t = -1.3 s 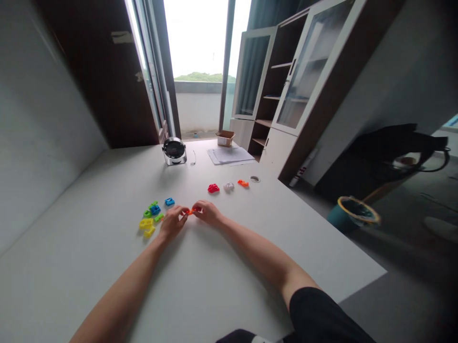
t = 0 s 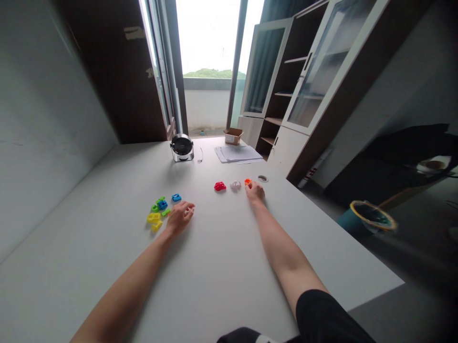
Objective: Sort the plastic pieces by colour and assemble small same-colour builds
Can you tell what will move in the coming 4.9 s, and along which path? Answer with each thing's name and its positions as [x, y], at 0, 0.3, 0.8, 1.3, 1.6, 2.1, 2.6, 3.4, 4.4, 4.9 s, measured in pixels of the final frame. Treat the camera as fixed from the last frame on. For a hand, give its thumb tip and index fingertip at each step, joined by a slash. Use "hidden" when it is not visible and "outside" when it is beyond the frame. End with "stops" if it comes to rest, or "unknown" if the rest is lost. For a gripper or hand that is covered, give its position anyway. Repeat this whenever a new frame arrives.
orange plastic piece: hidden hidden hidden hidden hidden [188, 209] [194, 209] [197, 213] [195, 211] [194, 207]
left hand: [192, 209]/[195, 209] [193, 210]/[195, 210] [193, 210]/[195, 210] [191, 210]/[194, 209] [180, 211]/[187, 207] [187, 209]/[191, 205] [192, 210]/[193, 206] [193, 213]/[196, 212] [193, 214]/[195, 210] [192, 210]/[195, 208]
right hand: [248, 186]/[249, 187] [247, 187]/[247, 186] [243, 188]/[245, 188] [244, 187]/[244, 186] [245, 184]/[244, 185] [206, 201]/[204, 202] [201, 212]/[196, 207] [201, 207]/[201, 211] [198, 213]/[199, 210] [198, 208]/[199, 209]

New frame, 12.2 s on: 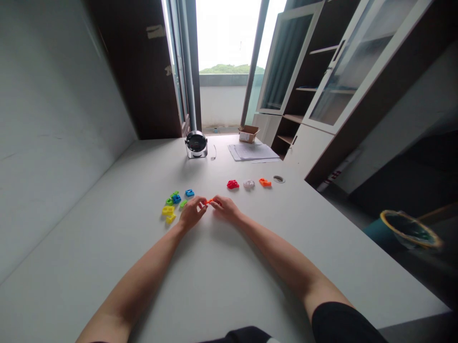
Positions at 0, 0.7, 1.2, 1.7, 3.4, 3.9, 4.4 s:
orange plastic piece: [209, 202] [208, 200] [208, 202] [209, 202] [269, 179] [267, 180] [265, 181]
right hand: [211, 203]/[213, 206] [213, 204]/[209, 198] [210, 206]/[212, 204] [212, 202]/[213, 206] [268, 179]/[271, 180] unknown

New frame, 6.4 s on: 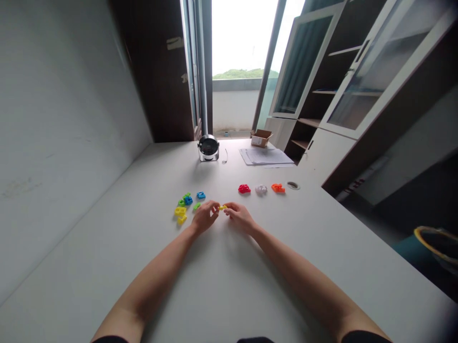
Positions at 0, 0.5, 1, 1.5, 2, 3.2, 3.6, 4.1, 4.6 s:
yellow plastic piece: [222, 208] [222, 208] [222, 209] [222, 208] [222, 208] [221, 209] [221, 207] [244, 200] [244, 200]
left hand: [216, 212]/[220, 209] [218, 211]/[219, 212] [220, 212]/[220, 213] [220, 211]/[221, 211] [219, 210]/[220, 212] [220, 211]/[221, 211] [218, 210]/[221, 206] [213, 209]/[214, 209] [208, 207]/[208, 202]
right hand: [225, 211]/[223, 209] [227, 206]/[223, 212] [225, 210]/[224, 211] [229, 204]/[226, 206] [225, 211]/[222, 209] [223, 214]/[221, 207] [224, 211]/[224, 208] [245, 201]/[248, 199] [247, 201]/[243, 199]

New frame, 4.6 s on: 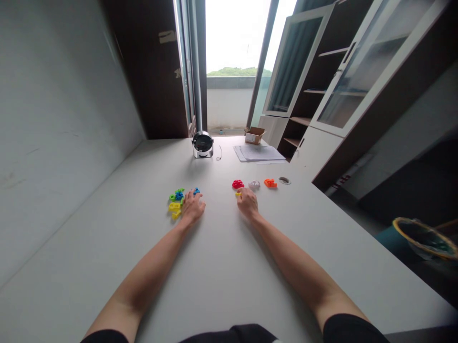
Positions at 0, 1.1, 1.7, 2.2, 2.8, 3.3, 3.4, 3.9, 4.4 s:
blue plastic piece: [197, 191] [216, 203] stops
left hand: [203, 202]/[203, 197] [214, 205]/[214, 200] [215, 208]/[216, 203] [215, 206]/[215, 203] [215, 206]/[214, 206] [215, 207]/[217, 202] [215, 207]/[216, 203] [215, 206]/[213, 206] [214, 207]/[216, 203]
right hand: [241, 196]/[237, 193] [221, 210]/[217, 202] [220, 207]/[220, 207] stops

